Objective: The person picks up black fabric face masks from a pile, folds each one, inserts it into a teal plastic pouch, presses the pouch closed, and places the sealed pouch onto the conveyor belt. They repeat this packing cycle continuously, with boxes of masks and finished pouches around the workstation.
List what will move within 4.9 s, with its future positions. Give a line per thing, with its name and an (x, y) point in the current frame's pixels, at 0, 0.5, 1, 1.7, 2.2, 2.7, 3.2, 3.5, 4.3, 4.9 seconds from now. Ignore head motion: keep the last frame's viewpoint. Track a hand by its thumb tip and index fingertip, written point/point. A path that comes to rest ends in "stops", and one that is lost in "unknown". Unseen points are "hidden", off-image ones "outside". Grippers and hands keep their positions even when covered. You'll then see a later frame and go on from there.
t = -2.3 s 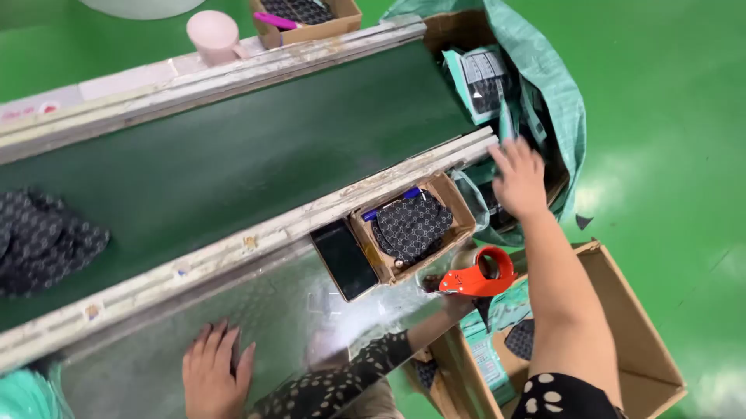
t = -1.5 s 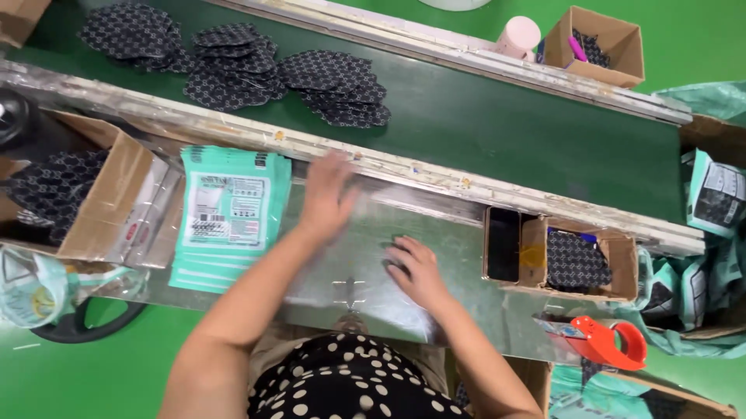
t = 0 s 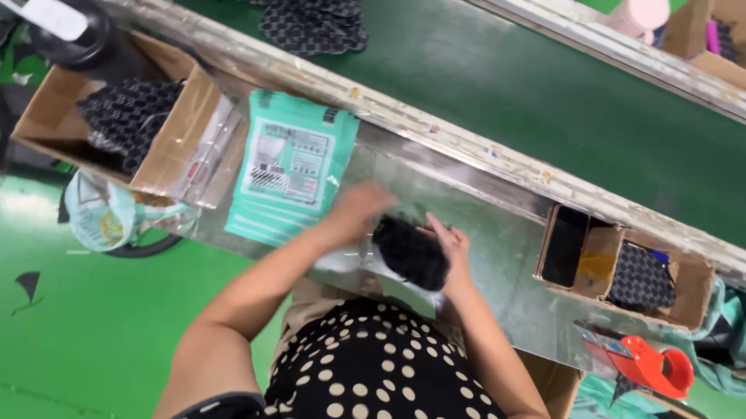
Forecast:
bundle of black patterned masks: (410, 251) (420, 233) (427, 239) (429, 240) (460, 233) (443, 224) (438, 253) (462, 252) (734, 184) (734, 184)
bundle of black patterned masks: (315, 23) (315, 23) (315, 23) (315, 23) (315, 23) (315, 23) (315, 23) (315, 23) (315, 23) (487, 214)
teal plastic pouch: (294, 157) (306, 180) (311, 177) (309, 183) (373, 201) (398, 237) (423, 247) (442, 249) (717, 173) (717, 173)
left hand: (371, 216)/(395, 203) (314, 157)/(295, 131) (320, 159)/(312, 142) (327, 160)/(317, 153) (390, 238)/(407, 234) (405, 193)/(402, 192) (421, 228)/(414, 221) (422, 229)/(419, 223) (443, 113)/(444, 58) (453, 228)/(480, 201)
right hand: (414, 258)/(431, 230) (422, 257)/(420, 238) (428, 258)/(429, 245) (436, 245)/(445, 227) (422, 244)/(425, 231) (416, 251)/(414, 235) (424, 241)/(428, 228) (421, 236)/(420, 230) (536, 246)/(532, 237) (478, 229)/(502, 199)

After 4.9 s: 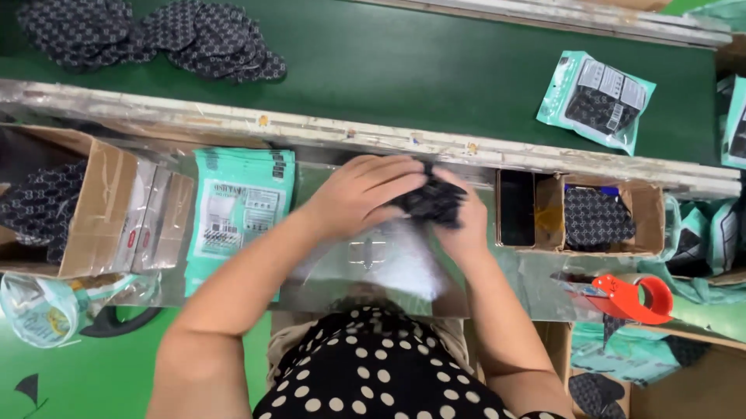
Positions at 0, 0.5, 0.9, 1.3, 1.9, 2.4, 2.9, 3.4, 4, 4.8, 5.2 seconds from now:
bundle of black patterned masks: (429, 200) (396, 225) (387, 238) (386, 245) (396, 227) (398, 232) (399, 231) (404, 206) (389, 226) (353, 261) (356, 242)
teal plastic pouch: (240, 209) (240, 209) (240, 209) (240, 209) (239, 210) (242, 211) (242, 213) (285, 208) (323, 244) (339, 271) (353, 245)
left hand: (398, 223)/(413, 191) (366, 236)/(365, 196) (369, 255)/(372, 199) (355, 233)/(367, 205) (259, 183)/(245, 172) (257, 178)/(244, 164) (258, 178)/(247, 172) (325, 227)/(337, 214) (346, 207)/(343, 204) (371, 221)/(368, 221) (362, 217)/(355, 207)
right hand: (429, 215)/(438, 181) (396, 243)/(391, 224) (378, 267)/(385, 224) (394, 237)/(387, 218) (396, 243)/(396, 235) (399, 241)/(403, 228) (402, 243)/(405, 226) (386, 228)/(389, 211) (377, 255)/(374, 242) (363, 264)/(357, 254) (385, 235)/(387, 225)

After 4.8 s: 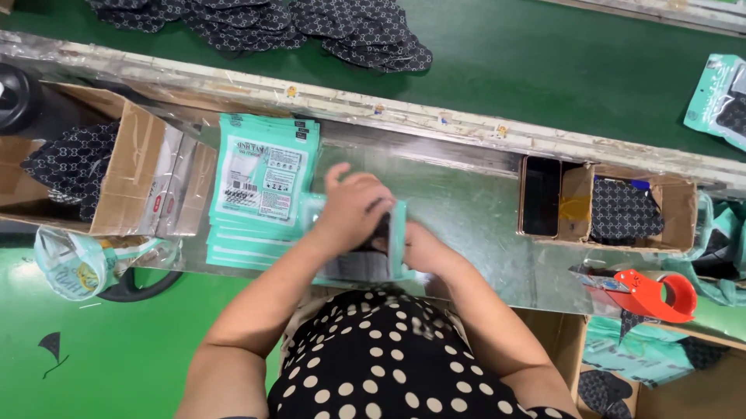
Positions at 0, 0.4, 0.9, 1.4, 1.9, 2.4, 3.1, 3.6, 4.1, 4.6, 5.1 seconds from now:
bundle of black patterned masks: (371, 239) (375, 220) (373, 243) (368, 229) (385, 238) (389, 215) (675, 134) stops
bundle of black patterned masks: (364, 33) (364, 33) (364, 33) (364, 33) (364, 33) (364, 33) (416, 101) (404, 203) (398, 228) (421, 216) (408, 218)
teal plastic pouch: (359, 239) (375, 210) (382, 234) (378, 221) (398, 228) (406, 210) (678, 129) stops
left hand: (390, 201)/(387, 201) (382, 195)/(375, 185) (391, 218)/(384, 212) (380, 201)/(369, 198) (399, 216)/(391, 210) (396, 178)/(392, 176) (405, 144)/(419, 129) (391, 265)/(388, 184) (388, 241)/(400, 194) (293, 156)/(296, 148) (317, 177)/(309, 172)
right hand: (379, 246)/(374, 236) (403, 217)/(405, 208) (396, 220)/(395, 213) (404, 224)/(411, 222) (412, 221)/(413, 219) (443, 226)/(446, 227) (450, 211)/(484, 175) (395, 247)/(432, 188) (418, 226)/(451, 187) (417, 233)/(413, 223) (409, 235)/(412, 220)

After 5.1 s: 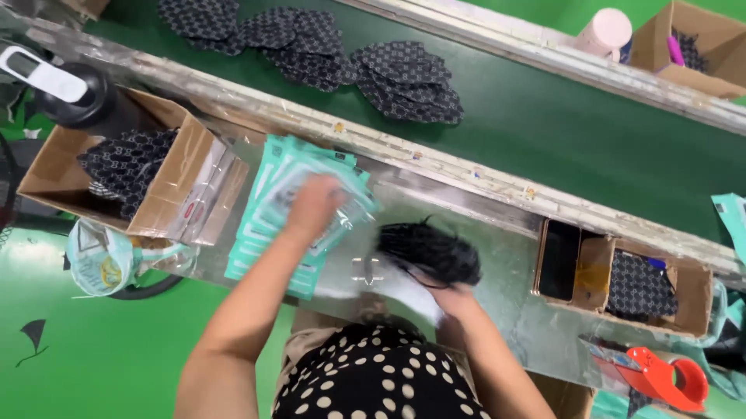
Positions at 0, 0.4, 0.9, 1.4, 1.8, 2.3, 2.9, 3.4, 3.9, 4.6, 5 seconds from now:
bundle of black patterned masks: (429, 253) (444, 237) (427, 256) (384, 267) (391, 280) (402, 309) (393, 317) (573, 223) (741, 164) stops
bundle of black patterned masks: (408, 81) (408, 81) (408, 81) (408, 81) (408, 81) (408, 81) (408, 81) (408, 81) (442, 96) (419, 248) (408, 270)
teal plastic pouch: (317, 198) (377, 208) (382, 235) (394, 280) (375, 290) (391, 323) (378, 328) (573, 221) (731, 154) stops
left hand: (344, 199)/(338, 193) (400, 259)/(410, 248) (404, 223)/(400, 222) (434, 259)/(436, 253) (401, 250)/(397, 240) (416, 289)/(412, 280) (408, 286)/(400, 277) (435, 166)/(433, 143) (437, 117)/(448, 105) (396, 264)/(410, 211) (366, 219)/(376, 211)
right hand: (421, 269)/(425, 255) (413, 253)/(416, 237) (403, 273)/(401, 254) (399, 275)/(395, 255) (418, 265)/(414, 255) (431, 270)/(428, 259) (427, 280)/(430, 275) (555, 266)/(547, 259) (483, 258)/(506, 238) (409, 283)/(451, 226) (419, 265)/(418, 242)

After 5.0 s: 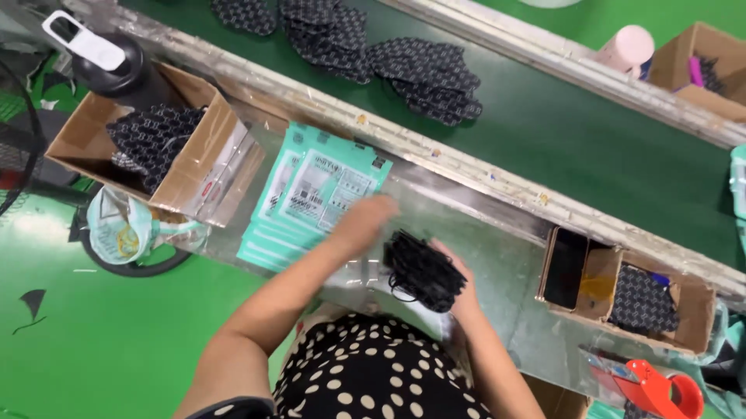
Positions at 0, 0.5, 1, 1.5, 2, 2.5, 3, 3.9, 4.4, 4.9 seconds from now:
bundle of black patterned masks: (424, 271) (447, 247) (446, 253) (453, 253) (456, 245) (429, 253) (408, 264) (424, 270) (625, 227) (739, 233)
bundle of black patterned masks: (429, 78) (429, 78) (429, 78) (429, 78) (429, 78) (429, 78) (429, 78) (429, 78) (429, 78) (538, 113)
teal plastic pouch: (333, 189) (341, 191) (340, 187) (364, 189) (387, 212) (389, 244) (401, 248) (423, 267) (616, 229) (736, 225)
left hand: (385, 217)/(395, 210) (353, 166)/(344, 147) (352, 161)/(343, 150) (394, 206)/(403, 199) (396, 238)/(416, 231) (425, 227)/(421, 224) (425, 215)/(426, 210) (434, 254)/(432, 247) (437, 115)/(439, 85) (492, 169)/(511, 160)
right hand: (433, 267)/(434, 244) (438, 267)/(440, 253) (445, 262)/(453, 246) (434, 274)/(434, 247) (426, 261)/(423, 253) (413, 275)/(410, 257) (433, 266)/(423, 246) (438, 264)/(442, 259) (574, 262)/(568, 260) (518, 251)/(589, 242)

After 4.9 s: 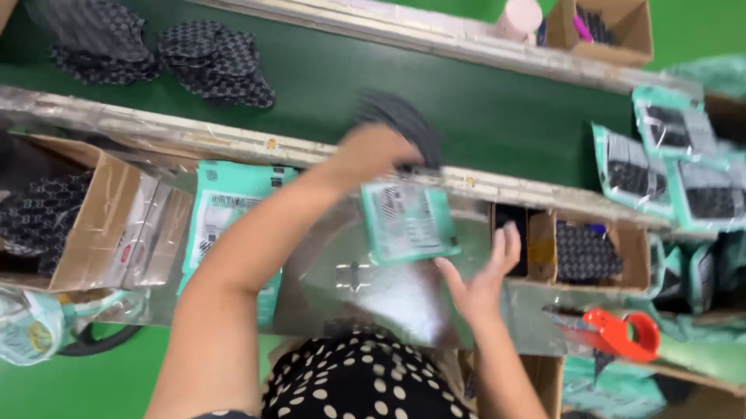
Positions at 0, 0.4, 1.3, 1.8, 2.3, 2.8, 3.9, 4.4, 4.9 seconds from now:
bundle of black patterned masks: (401, 132) (489, 261) (424, 246) (380, 252) (366, 291) (372, 274) (388, 255) (400, 256) (352, 297)
teal plastic pouch: (408, 221) (447, 219) (223, 222) (215, 224) (215, 224) (222, 231) (280, 228) (333, 264) (334, 292)
left hand: (404, 174)/(419, 161) (424, 253)/(430, 216) (232, 277)/(221, 231) (364, 309)/(355, 227) (280, 240)/(291, 224) (228, 195)/(214, 187) (311, 250)/(312, 239) (353, 251)/(342, 218) (365, 260)/(371, 262)
right hand: (442, 252)/(501, 231) (482, 269)/(492, 260) (421, 257)/(438, 234) (362, 288)/(391, 233) (374, 293)/(368, 272) (373, 284)/(374, 249) (374, 269)/(374, 260) (371, 276)/(373, 268) (359, 295)/(353, 284)

